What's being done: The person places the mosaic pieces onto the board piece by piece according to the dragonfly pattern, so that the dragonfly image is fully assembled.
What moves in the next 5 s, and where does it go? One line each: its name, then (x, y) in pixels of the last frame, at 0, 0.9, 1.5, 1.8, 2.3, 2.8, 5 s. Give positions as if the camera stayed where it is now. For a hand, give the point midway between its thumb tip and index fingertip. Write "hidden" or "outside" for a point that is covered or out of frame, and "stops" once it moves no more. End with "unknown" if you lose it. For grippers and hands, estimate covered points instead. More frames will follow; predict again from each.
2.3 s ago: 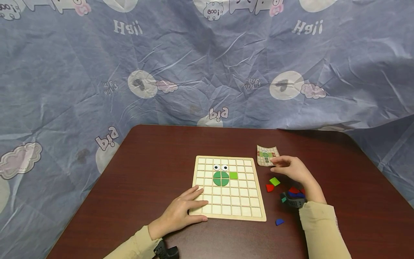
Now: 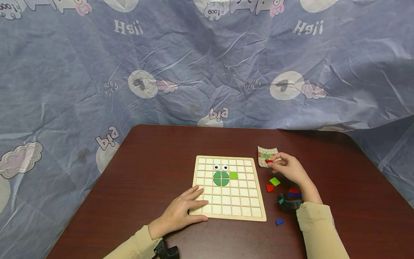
red quarter-circle mosaic piece: (269, 161) (253, 165) (245, 171) (242, 173) stops
right hand: (274, 164) (259, 166) (252, 172) (250, 174) (247, 174) (246, 175) (292, 157)

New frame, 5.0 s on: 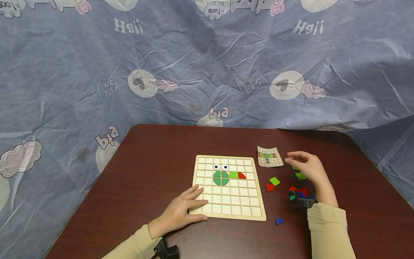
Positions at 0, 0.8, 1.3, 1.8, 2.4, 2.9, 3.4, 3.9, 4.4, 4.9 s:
light green square mosaic piece: (295, 168) (295, 166) (296, 166) (295, 166) (289, 162) (279, 161) (260, 167) (244, 175) (237, 181) (234, 182)
right hand: (292, 157) (299, 164) (299, 165) (298, 166) (293, 161) (282, 161) (267, 166) (251, 173) (243, 179) (242, 179)

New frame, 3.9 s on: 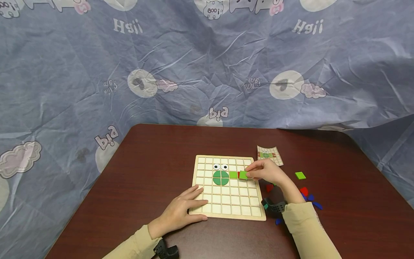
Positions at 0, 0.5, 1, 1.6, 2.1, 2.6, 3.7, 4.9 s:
light green square mosaic piece: (244, 175) (236, 181) stops
right hand: (251, 173) (243, 179) (242, 179) (241, 180) (255, 172) (268, 174) (272, 186) (271, 184)

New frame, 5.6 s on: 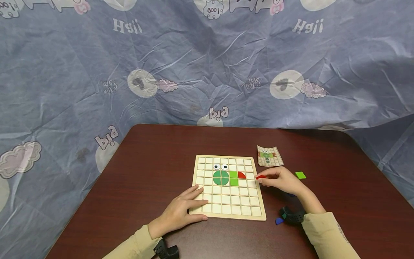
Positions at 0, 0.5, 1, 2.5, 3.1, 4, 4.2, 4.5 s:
red quarter-circle mosaic piece: (261, 177) (258, 177) (257, 177) (243, 182) stops
right hand: (263, 180) (261, 179) (260, 177) (248, 183) (247, 183) (254, 176) (263, 170) (279, 164)

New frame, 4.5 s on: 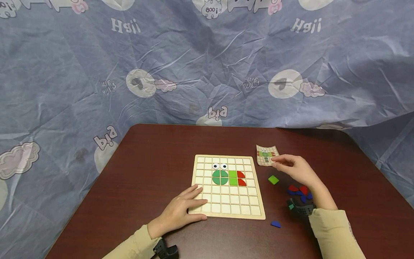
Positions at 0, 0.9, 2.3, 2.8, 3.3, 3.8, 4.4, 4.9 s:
light green square mosaic piece: (299, 174) (299, 174) (298, 172) (296, 170) (285, 162) (256, 159) (222, 164) (210, 170)
right hand: (277, 163) (299, 167) (302, 172) (300, 169) (290, 162) (260, 160) (226, 164) (213, 170)

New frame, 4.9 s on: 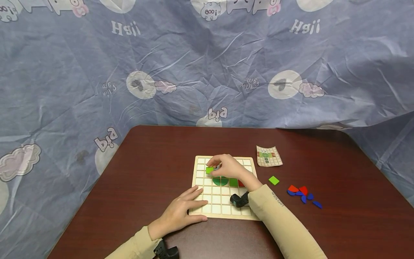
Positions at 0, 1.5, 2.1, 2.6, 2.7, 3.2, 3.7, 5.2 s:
right hand: (213, 170) (212, 174) (230, 167) (256, 167) (261, 168) (284, 173) (295, 180) (298, 183)

